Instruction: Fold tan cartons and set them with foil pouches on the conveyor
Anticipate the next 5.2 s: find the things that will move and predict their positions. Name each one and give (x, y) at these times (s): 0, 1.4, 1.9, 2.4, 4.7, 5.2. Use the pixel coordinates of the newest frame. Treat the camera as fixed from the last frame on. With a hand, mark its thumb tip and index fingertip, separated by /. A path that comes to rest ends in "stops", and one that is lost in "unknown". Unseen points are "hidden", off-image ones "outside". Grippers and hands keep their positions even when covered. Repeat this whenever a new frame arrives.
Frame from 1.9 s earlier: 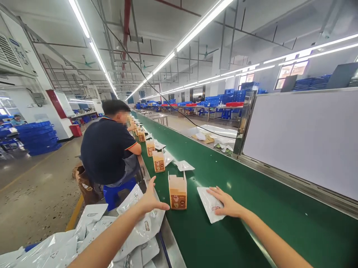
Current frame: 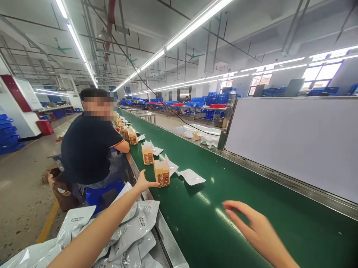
tan carton: (162, 173) (233, 230) hidden hidden hidden hidden
tan carton: (148, 154) (148, 154) (148, 154) (164, 170) hidden hidden
tan carton: (133, 137) (133, 137) (133, 137) (133, 137) outside hidden
right hand: (221, 210)/(217, 200) (237, 250)/(215, 226) unknown

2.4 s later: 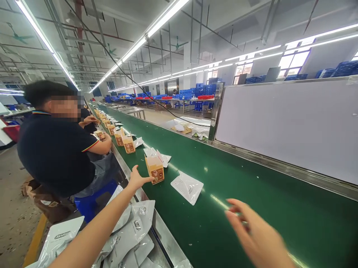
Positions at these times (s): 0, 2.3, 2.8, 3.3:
tan carton: (129, 144) (286, 257) hidden hidden
foil pouch: hidden (192, 186) (192, 186) (199, 192)
left hand: (153, 176)/(138, 166) (233, 241)/(226, 215) (173, 206)/(170, 199) (147, 167)/(135, 155)

